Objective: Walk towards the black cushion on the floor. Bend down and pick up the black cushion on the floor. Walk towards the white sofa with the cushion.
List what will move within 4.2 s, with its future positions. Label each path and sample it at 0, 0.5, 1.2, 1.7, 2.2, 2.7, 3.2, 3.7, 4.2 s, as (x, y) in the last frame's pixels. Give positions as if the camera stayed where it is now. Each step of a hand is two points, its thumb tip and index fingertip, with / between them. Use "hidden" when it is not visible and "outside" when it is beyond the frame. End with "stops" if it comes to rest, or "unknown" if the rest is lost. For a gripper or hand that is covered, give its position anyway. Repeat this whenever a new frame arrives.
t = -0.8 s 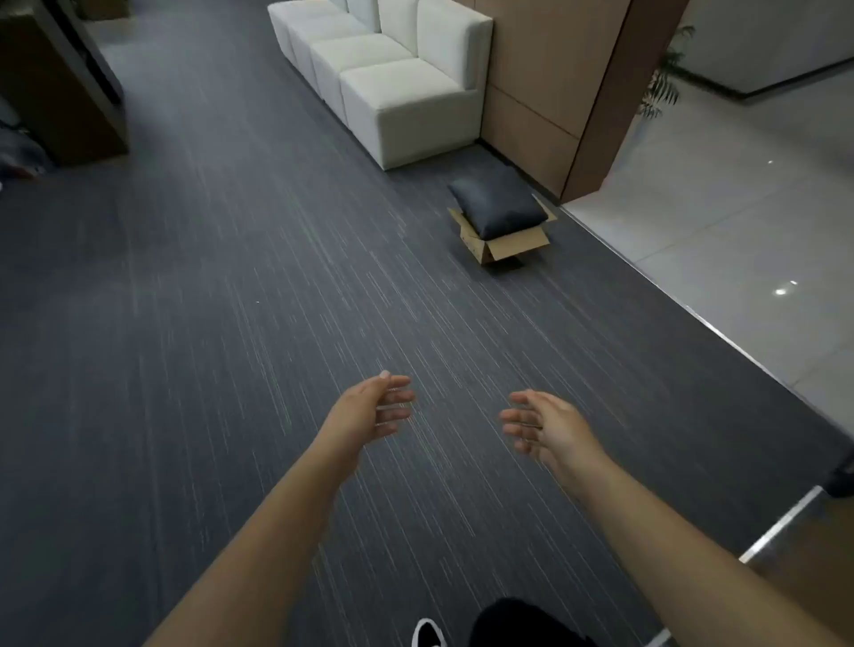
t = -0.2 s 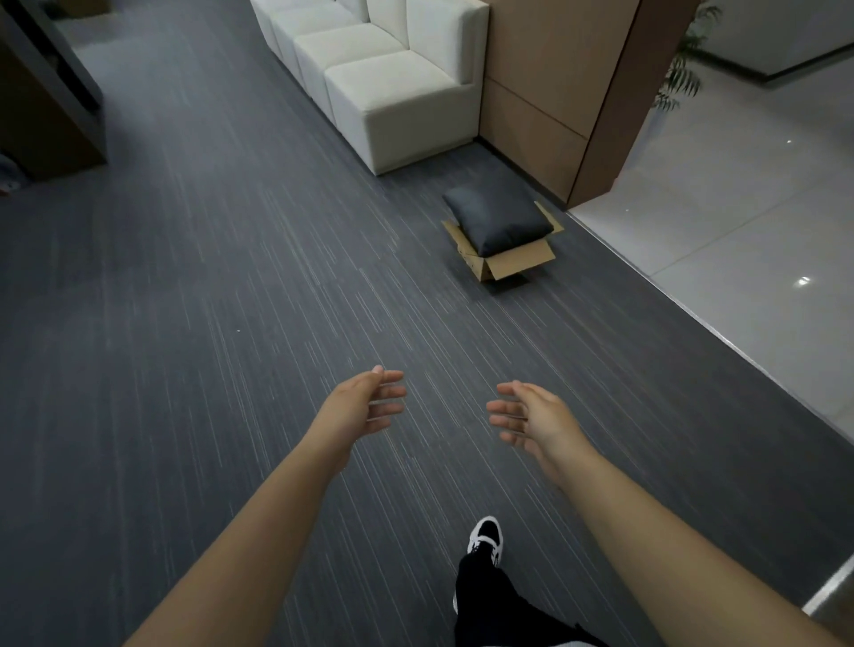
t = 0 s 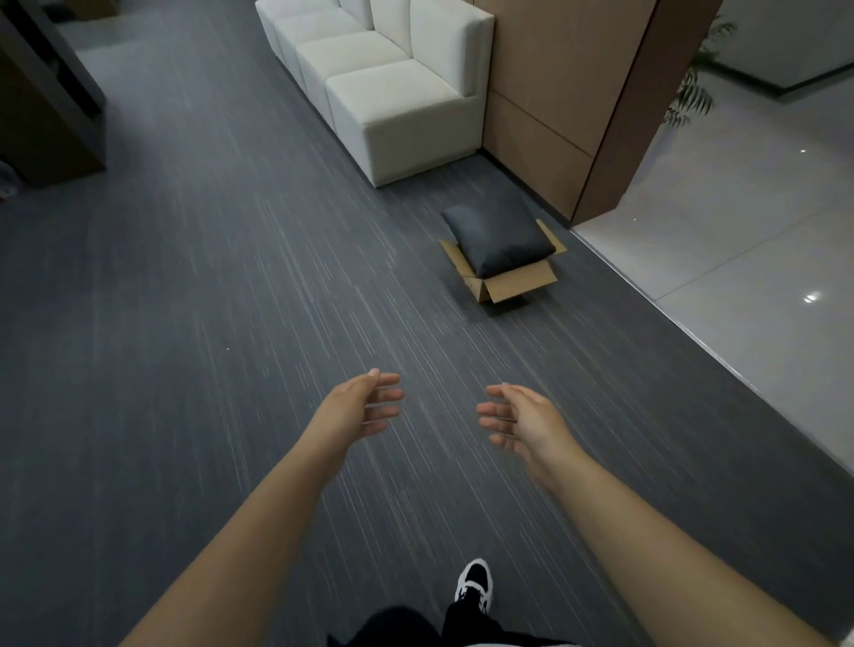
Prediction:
black square cushion: (498, 235) (498, 235) (498, 235) (498, 235) (498, 235) (499, 234) (497, 186) (477, 89) (382, 35)
left hand: (375, 371)/(402, 381) (406, 226)/(424, 236) (430, 120)/(441, 128) (475, 110)/(480, 120) (484, 179)/(482, 186) (488, 197)/(480, 201) (475, 147)/(470, 158) (433, 60)/(437, 71) (330, 8)/(339, 19)
right hand: (502, 387)/(485, 392) (502, 238)/(488, 241) (495, 129)/(485, 132) (517, 128)/(510, 130) (522, 219)/(519, 227) (526, 244)/(526, 259) (533, 194)/(533, 208) (525, 80)/(524, 89) (428, 6)/(436, 22)

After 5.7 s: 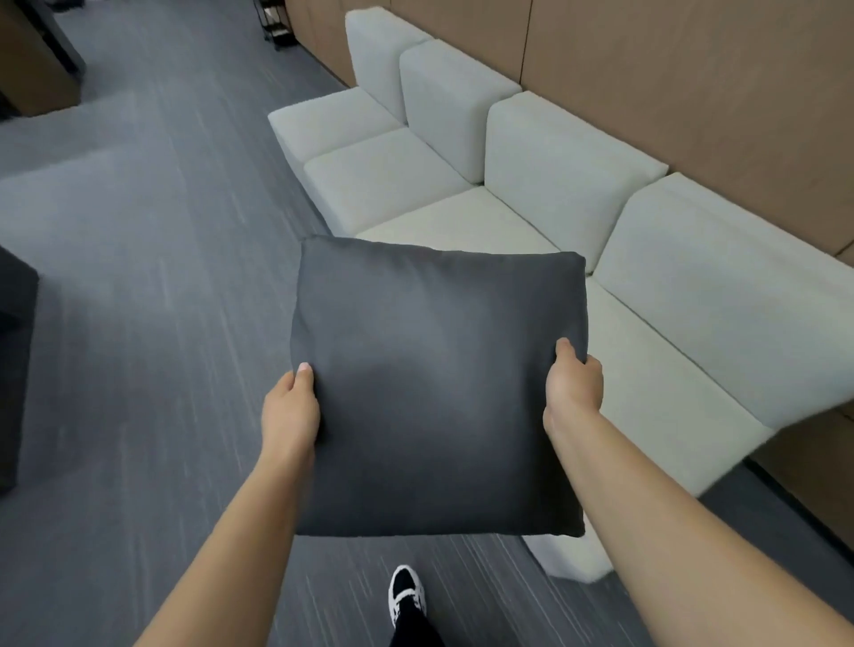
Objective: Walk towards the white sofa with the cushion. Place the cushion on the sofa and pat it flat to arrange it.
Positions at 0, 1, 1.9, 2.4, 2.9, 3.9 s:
black square cushion: (439, 391) (565, 309) (561, 342) (617, 291) (642, 282) (636, 275)
left hand: (304, 363)/(325, 383) (511, 247)/(512, 263) (536, 272)/(525, 287) (566, 237)/(570, 249) (583, 235)/(588, 246) (615, 237)/(626, 220)
right hand: (567, 338)/(571, 350) (655, 332)/(653, 354) (652, 368)/(650, 394) (696, 338)/(683, 338) (713, 337)/(702, 331) (690, 291)/(726, 288)

